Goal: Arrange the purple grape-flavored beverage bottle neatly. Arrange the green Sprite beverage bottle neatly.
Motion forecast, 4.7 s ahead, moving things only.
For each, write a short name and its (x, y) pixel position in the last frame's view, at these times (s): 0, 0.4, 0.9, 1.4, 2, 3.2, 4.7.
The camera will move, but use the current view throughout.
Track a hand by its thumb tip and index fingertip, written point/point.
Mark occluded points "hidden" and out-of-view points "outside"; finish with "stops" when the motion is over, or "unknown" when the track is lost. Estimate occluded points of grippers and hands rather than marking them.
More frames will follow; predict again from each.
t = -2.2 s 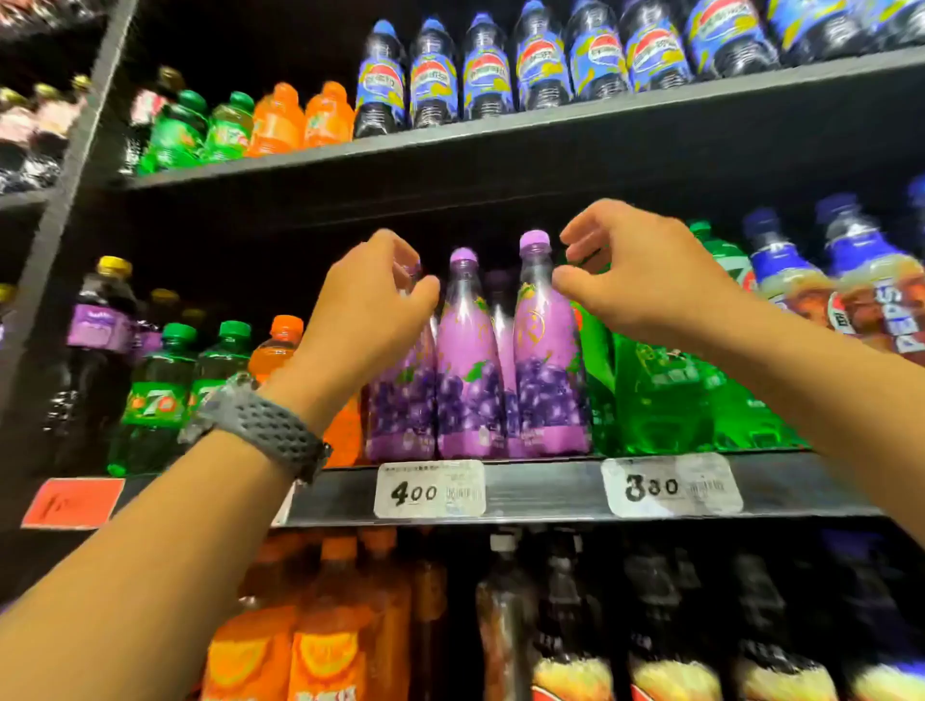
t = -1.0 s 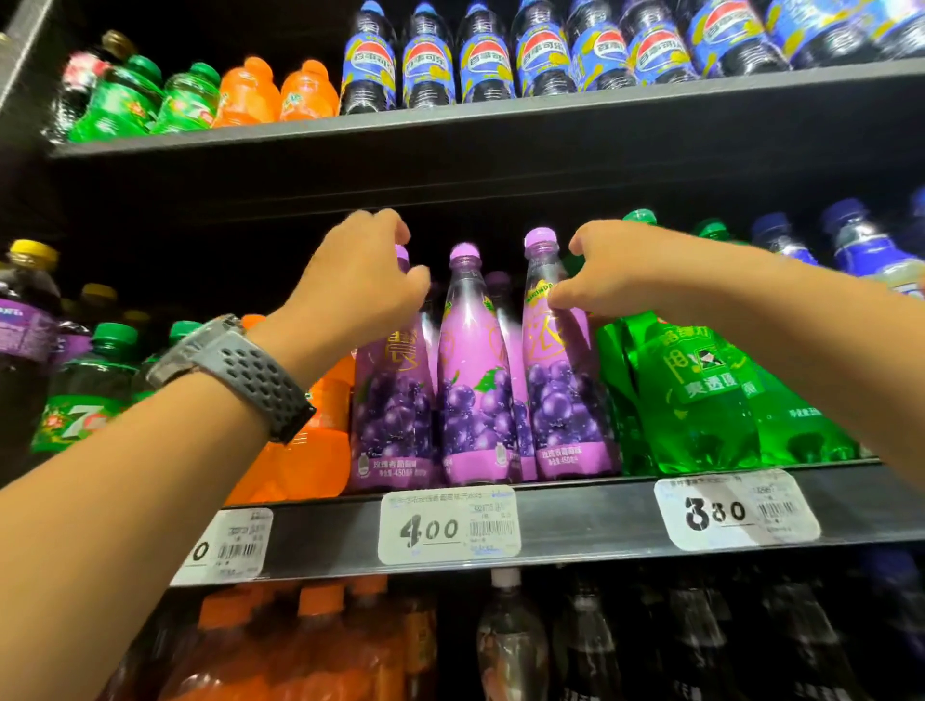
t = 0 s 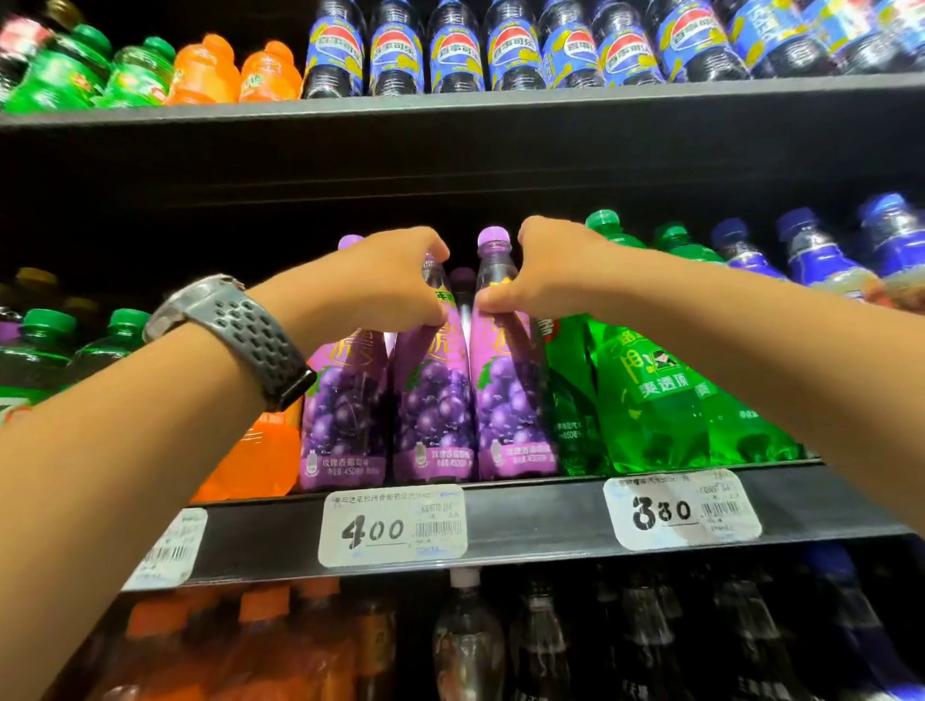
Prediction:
purple grape soda bottle: (432, 370) (433, 371) (445, 347) stops
purple grape soda bottle: (507, 364) (507, 365) (524, 300) stops
green 7-Up bottle: (640, 361) (640, 361) (640, 361) (639, 347) (647, 348) (653, 348) (683, 279)
green 7-Up bottle: (715, 369) (715, 369) (715, 369) (716, 349) stops
left hand: (445, 308)/(448, 250) (444, 289)/(453, 242) (652, 251)/(596, 201) (643, 267)/(590, 236) (662, 272)/(601, 251) (663, 290)/(638, 272) (828, 219)/(814, 184)
right hand: (474, 291)/(513, 270) (484, 296)/(523, 289) (719, 228)/(736, 205) (671, 273)/(709, 251) (675, 263)/(696, 268) (686, 260)/(685, 271) (924, 209)/(915, 190)

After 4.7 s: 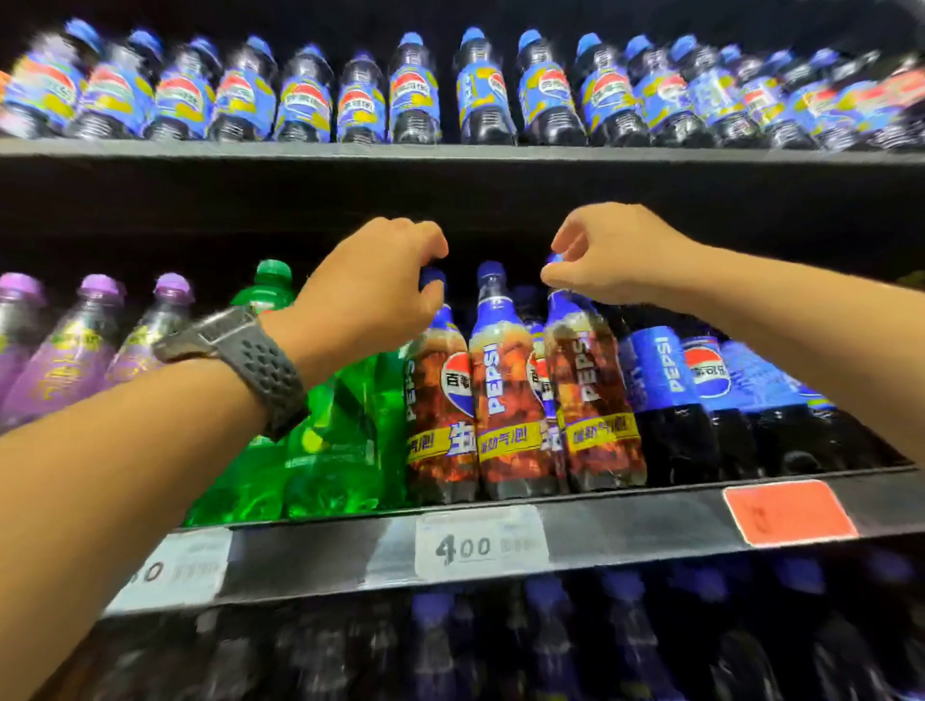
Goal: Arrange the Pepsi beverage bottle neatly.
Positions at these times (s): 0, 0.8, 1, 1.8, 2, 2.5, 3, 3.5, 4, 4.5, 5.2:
blue-capped Pepsi bottle with iced-cola label: (439, 397) (444, 401) (444, 398) (472, 394) (486, 393) stops
blue-capped Pepsi bottle with iced-cola label: (506, 390) (506, 390) (506, 390) (506, 390) (506, 390) (508, 390) (512, 390) (510, 390) (514, 392) (518, 422) (518, 422)
blue-capped Pepsi bottle with iced-cola label: (588, 383) (589, 385) (586, 384) (587, 382) (593, 381) (597, 380) (593, 382) (593, 381) (601, 384) (607, 393) (607, 393)
left hand: (439, 279)/(443, 245) (469, 329)/(440, 282) (465, 325)/(441, 286) (469, 333)/(436, 286) (501, 283)/(480, 235) (540, 325)/(488, 267) (538, 326)/(500, 270) (540, 328)/(515, 284) (546, 364)/(548, 323) (639, 299)/(636, 271) (683, 334)/(616, 281)
right hand: (542, 271)/(554, 252) (557, 320)/(574, 276) (538, 324)/(575, 276) (546, 326)/(580, 313) (552, 329)/(586, 301) (558, 320)/(587, 292) (559, 333)/(585, 289) (577, 332)/(597, 303) (625, 453)/(563, 321) (740, 292)/(733, 281) (671, 321)/(690, 285)

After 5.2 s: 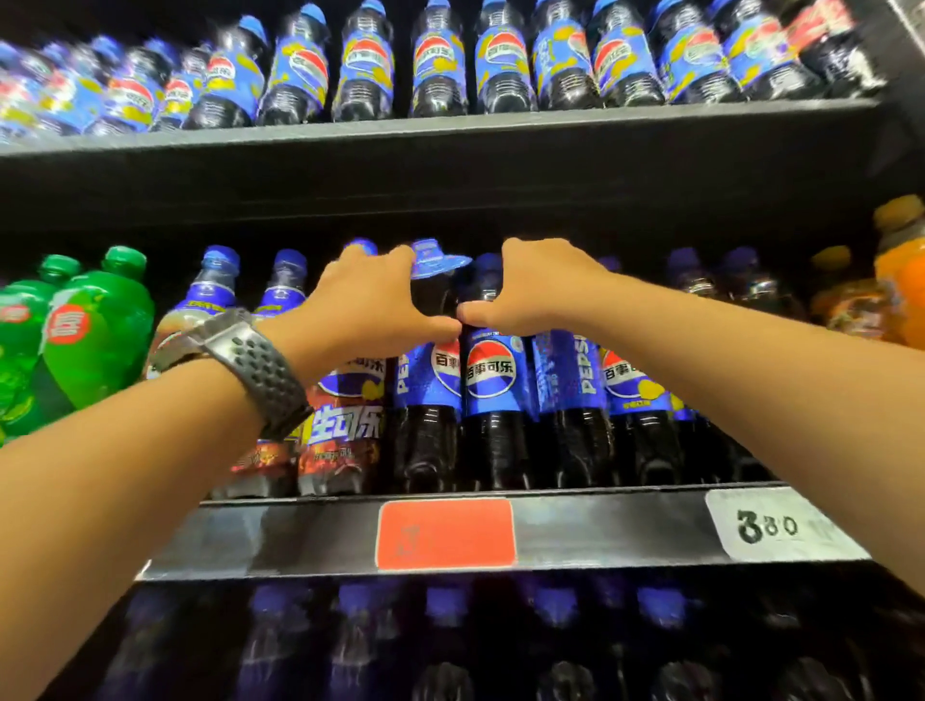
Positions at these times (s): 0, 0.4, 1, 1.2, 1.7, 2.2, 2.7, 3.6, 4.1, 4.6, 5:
blue-label Pepsi bottle: (494, 376) (495, 372) (497, 372) (499, 371) (507, 363) (507, 361) (499, 363) (490, 365) (499, 367) stops
blue-label Pepsi bottle: (569, 376) (569, 376) (569, 376) (569, 376) (569, 376) (569, 376) (569, 370) (582, 356) stops
left hand: (461, 325)/(411, 267) (470, 304)/(410, 252) (469, 261)/(403, 261) (463, 267)/(399, 264) (465, 272)/(416, 258) (537, 277)/(495, 222) (535, 291)/(515, 242) (540, 273)/(528, 240) (609, 329)/(578, 255) (636, 238)/(613, 211) (620, 262)/(604, 265)
right hand: (456, 311)/(507, 271) (470, 301)/(504, 293) (472, 269)/(507, 263) (478, 256)/(508, 263) (471, 247)/(511, 250) (523, 205)/(538, 220) (544, 266)/(563, 278) (523, 232)/(573, 235) (538, 224)/(569, 246) (682, 237)/(689, 246) (672, 256)/(674, 262)

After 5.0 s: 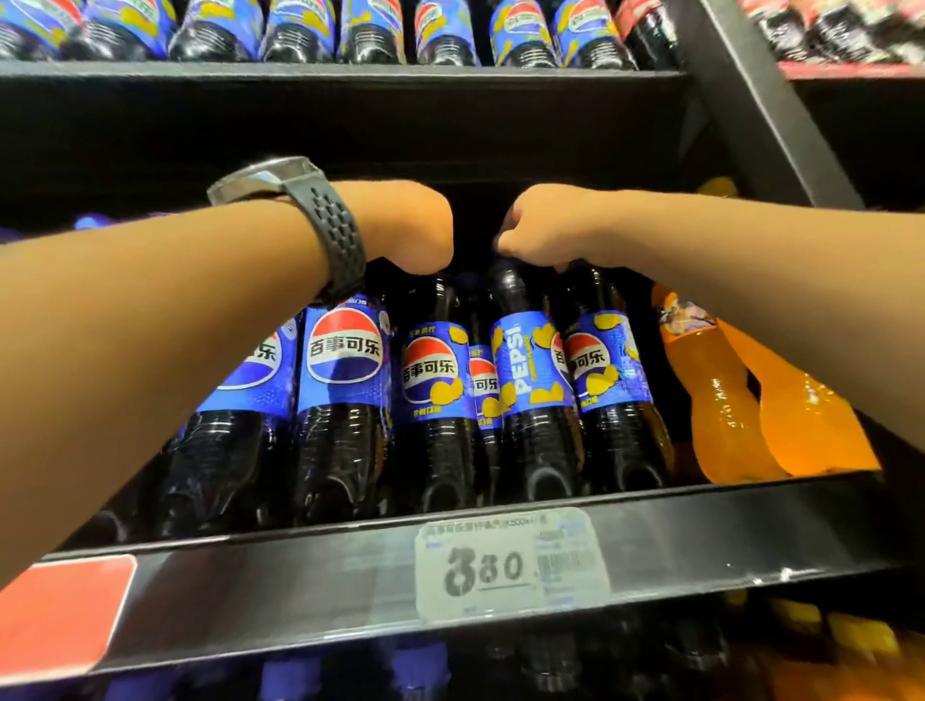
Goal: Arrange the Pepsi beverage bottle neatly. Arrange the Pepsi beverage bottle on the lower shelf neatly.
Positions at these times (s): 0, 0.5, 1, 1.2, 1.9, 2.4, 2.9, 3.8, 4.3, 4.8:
lemon Pepsi bottle with blue and yellow label: (437, 373) (444, 362) (455, 348) stops
lemon Pepsi bottle with blue and yellow label: (532, 364) (541, 357) (544, 346) (542, 347) (537, 347) (537, 348) (535, 346) (531, 347) (551, 379) (551, 379)
lemon Pepsi bottle with blue and yellow label: (606, 364) (606, 364) (606, 364) (606, 364) (606, 364) (613, 361) (610, 353) (637, 339) (649, 377) (649, 377)
left hand: (437, 248)/(428, 254) (477, 213)/(448, 222) (473, 195)/(449, 224) (469, 196)/(451, 223) (457, 211)/(455, 222) (556, 217)/(510, 209) (552, 218)/(512, 202) (536, 221)/(502, 192) (579, 198)/(564, 177) outside
right hand: (497, 242)/(508, 251) (490, 224)/(512, 231) (486, 196)/(524, 201) (481, 199)/(520, 203) (482, 209)/(533, 219) (561, 231)/(579, 237) (562, 241)/(581, 243) (560, 207)/(584, 216) unknown

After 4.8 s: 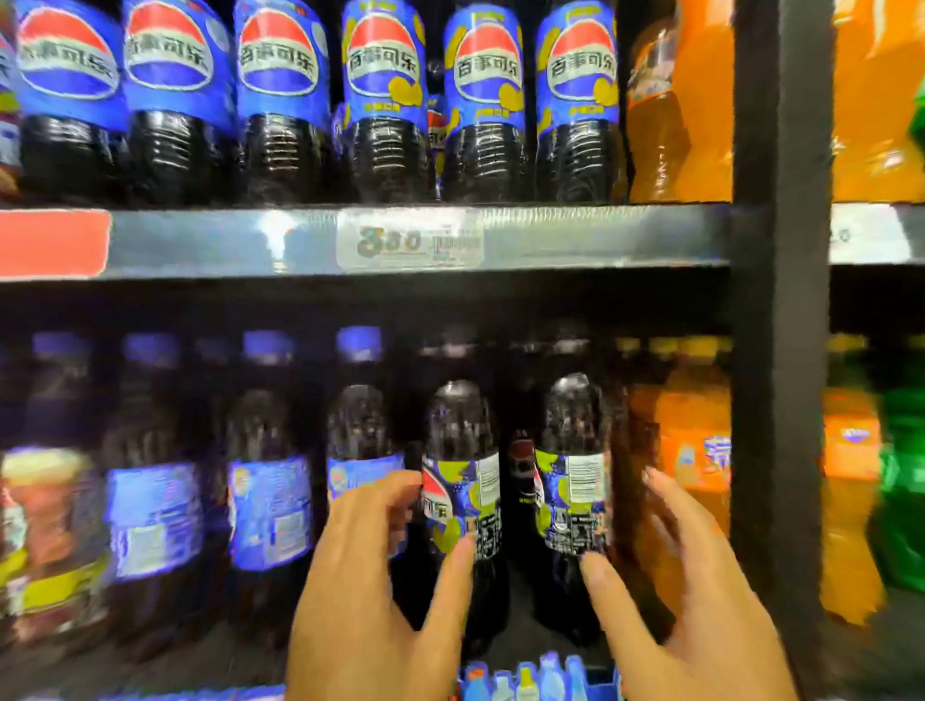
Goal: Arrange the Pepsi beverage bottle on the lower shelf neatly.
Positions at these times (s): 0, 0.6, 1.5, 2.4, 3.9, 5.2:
lime Pepsi bottle with black cap: (462, 499) (476, 497) (482, 492) (494, 492) stops
blue-label Pepsi bottle: (364, 484) (364, 484) (364, 484) (387, 490) (366, 494) (344, 501)
left hand: (482, 561)/(450, 490) (518, 620)/(442, 508) (523, 590)/(463, 506) (274, 574)/(222, 481) (294, 630)/(248, 503) (16, 613)/(1, 549)
right hand: (572, 571)/(626, 469) (556, 596)/(607, 507) (553, 594)/(585, 509) (337, 591)/(381, 509) (316, 602)/(377, 514) (66, 580)/(208, 464)

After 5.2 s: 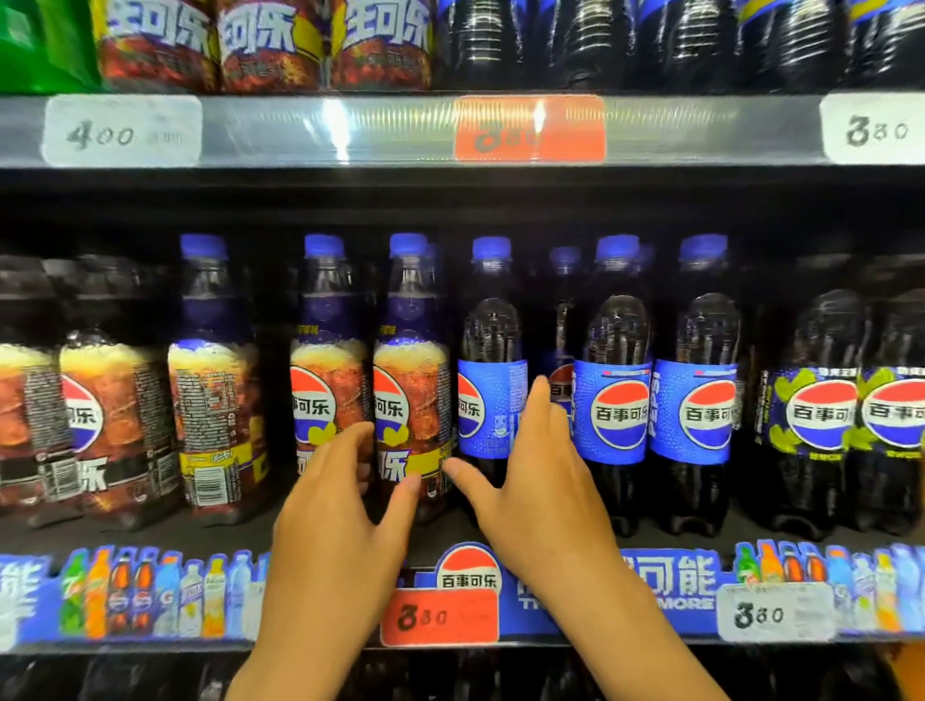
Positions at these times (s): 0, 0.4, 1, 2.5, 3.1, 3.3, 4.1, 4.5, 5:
blue-label Pepsi bottle: (491, 399) (501, 397) (508, 399) (521, 407) stops
blue-capped Pepsi bottle with iced-cola label: (412, 395) (419, 398) (416, 390) (398, 393) (400, 392) (405, 394) (378, 392) stops
blue-capped Pepsi bottle with iced-cola label: (328, 395) (328, 395) (328, 395) (334, 399) (332, 398) (339, 398) (301, 393) stops
black-capped Pepsi bottle with iced-cola label: (116, 405) (116, 405) (116, 405) (116, 405) (116, 405) (116, 405) (116, 405) (127, 402) (141, 404)
left hand: (419, 477)/(385, 425) (445, 475)/(391, 403) (456, 477)/(372, 375) (371, 461)/(295, 360) (372, 469)/(293, 362) (380, 469)/(299, 360) (77, 394)/(57, 359) (103, 329)/(43, 323) (123, 323)/(82, 274)
right hand: (445, 454)/(538, 364) (457, 453)/(547, 351) (469, 480)/(540, 391) (387, 292)/(425, 302) (404, 286)/(438, 308) (416, 288)/(445, 312) (177, 318)/(223, 284) (142, 316)/(253, 270) (148, 333)/(230, 290)

